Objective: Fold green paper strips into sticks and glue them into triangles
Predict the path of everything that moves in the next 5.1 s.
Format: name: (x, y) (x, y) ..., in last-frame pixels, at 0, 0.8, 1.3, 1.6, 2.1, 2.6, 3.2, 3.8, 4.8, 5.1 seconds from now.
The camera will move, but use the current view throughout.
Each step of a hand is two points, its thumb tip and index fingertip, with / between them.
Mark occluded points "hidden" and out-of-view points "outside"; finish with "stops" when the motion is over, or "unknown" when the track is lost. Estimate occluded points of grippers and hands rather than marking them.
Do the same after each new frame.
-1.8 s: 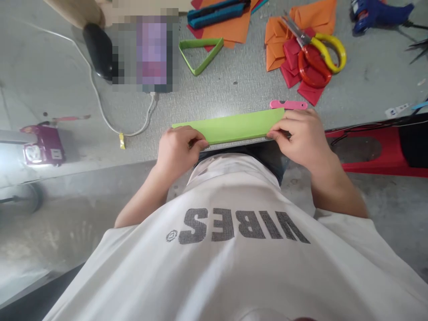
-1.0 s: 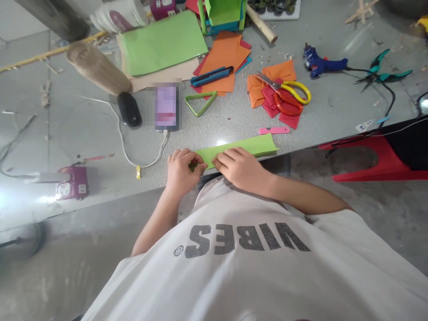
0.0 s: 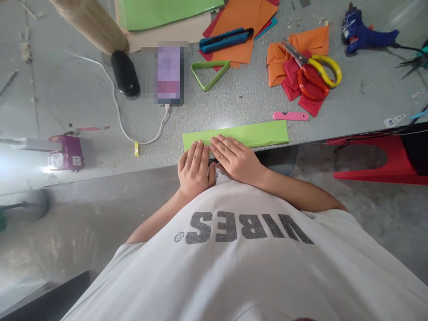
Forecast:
left hand: (212, 162)/(207, 146) (210, 156)/(206, 157) (230, 162)/(231, 145) (240, 158)/(235, 136) (216, 163)/(204, 139) (211, 153)/(215, 150) (205, 152)/(207, 159) (200, 150)/(203, 155) (195, 150)/(197, 150) (195, 150)/(198, 150)
right hand: (213, 161)/(202, 147) (254, 153)/(250, 137) (260, 149)/(257, 135) (242, 156)/(238, 139) (235, 157)/(230, 141) (247, 149)/(240, 146) (278, 142)/(275, 148) (272, 137)/(274, 145) (255, 139)/(243, 143) (219, 158)/(208, 147)

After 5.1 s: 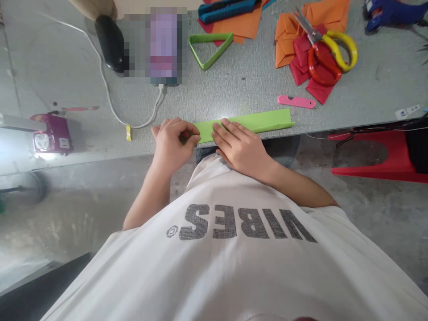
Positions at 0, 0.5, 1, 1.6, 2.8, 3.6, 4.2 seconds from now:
green paper strip: (235, 125) (235, 128) (236, 129) (236, 129) (239, 129) stops
left hand: (192, 138)/(195, 138) (193, 138)/(196, 138) (192, 137)/(196, 138) (183, 144)/(192, 146) (191, 137)/(190, 137) (222, 154)/(214, 132) (229, 159)/(226, 134)
right hand: (217, 147)/(206, 135) (228, 148)/(219, 134) (265, 142)/(264, 128) (271, 135)/(267, 131) (281, 125)/(276, 132) (281, 124)/(281, 130) (234, 146)/(220, 136)

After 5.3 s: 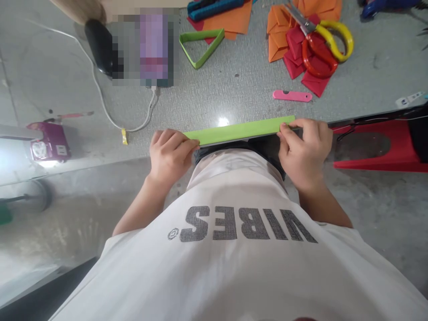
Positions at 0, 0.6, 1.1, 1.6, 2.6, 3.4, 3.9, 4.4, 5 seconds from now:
left hand: (194, 142)/(197, 145) (190, 141)/(192, 146) (187, 138)/(185, 143) (187, 137)/(183, 140) (187, 135)/(183, 140) (210, 137)/(215, 140) (214, 137)/(221, 140) (213, 137)/(219, 142) (214, 137)/(220, 143)
right hand: (280, 131)/(274, 128) (281, 132)/(273, 131) (281, 130)/(272, 132) (281, 124)/(277, 129) (287, 126)/(284, 126) (265, 130)/(261, 133) (258, 130)/(251, 133) (258, 129)/(253, 135) (235, 133)/(230, 140)

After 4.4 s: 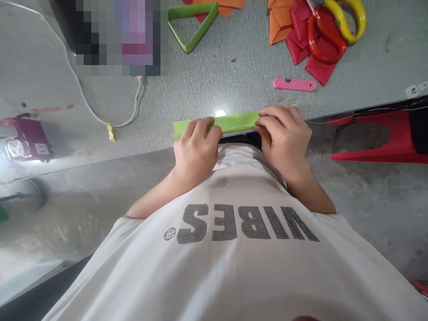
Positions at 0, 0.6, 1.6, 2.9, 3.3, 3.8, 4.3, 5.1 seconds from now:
green paper strip: (235, 122) (236, 124) (228, 116) (227, 119) (224, 120) (224, 120) (225, 122) (228, 115)
left hand: (209, 131)/(216, 136) (209, 132)/(217, 138) (226, 134)/(230, 120) (230, 138)/(231, 123) (229, 139)/(230, 122) (230, 140)/(231, 122) (230, 142)/(231, 121) (233, 144)/(240, 121)
right hand: (257, 122)/(252, 128) (233, 127)/(227, 134) (235, 119)/(229, 130) (261, 116)/(260, 112) (267, 115)/(265, 112) (278, 112)/(284, 100) (258, 131)/(271, 101) (228, 151)/(226, 122)

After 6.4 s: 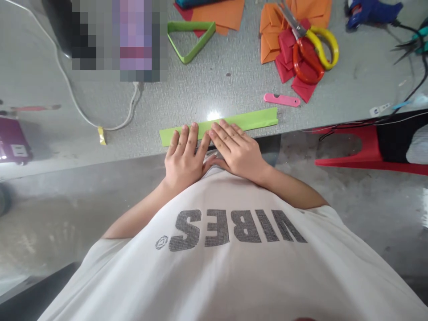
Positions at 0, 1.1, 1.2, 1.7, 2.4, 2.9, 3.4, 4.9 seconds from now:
left hand: (216, 155)/(209, 130) (196, 139)/(197, 147) (194, 138)/(194, 144) (178, 132)/(174, 138) (177, 147)/(186, 138) (215, 149)/(209, 128) (216, 153)/(211, 131) (173, 136)/(170, 132)
right hand: (207, 157)/(203, 133) (259, 130)/(264, 140) (259, 128)/(262, 138) (258, 121)/(263, 130) (252, 122)/(267, 128) (234, 135)/(230, 131) (219, 159)/(213, 135) (256, 124)/(268, 124)

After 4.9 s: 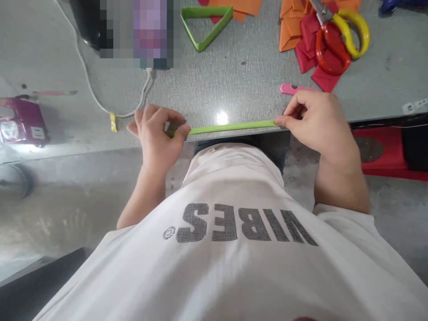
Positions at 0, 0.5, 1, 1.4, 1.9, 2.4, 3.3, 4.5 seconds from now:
green paper strip: (231, 127) (231, 126) (232, 127) (230, 128) (226, 128) (226, 135) (233, 93) (218, 75)
left hand: (183, 128)/(180, 124) (193, 144)/(200, 131) (219, 154)/(208, 128) (212, 150)/(204, 129) (186, 147)/(184, 130) (174, 132)/(178, 139) (212, 98)/(215, 111) (202, 86)/(212, 96)
right hand: (269, 119)/(283, 119) (271, 119)/(286, 121) (217, 145)/(200, 134) (248, 143)/(238, 125) (272, 140)/(263, 122) (284, 121)/(274, 129) outside unknown

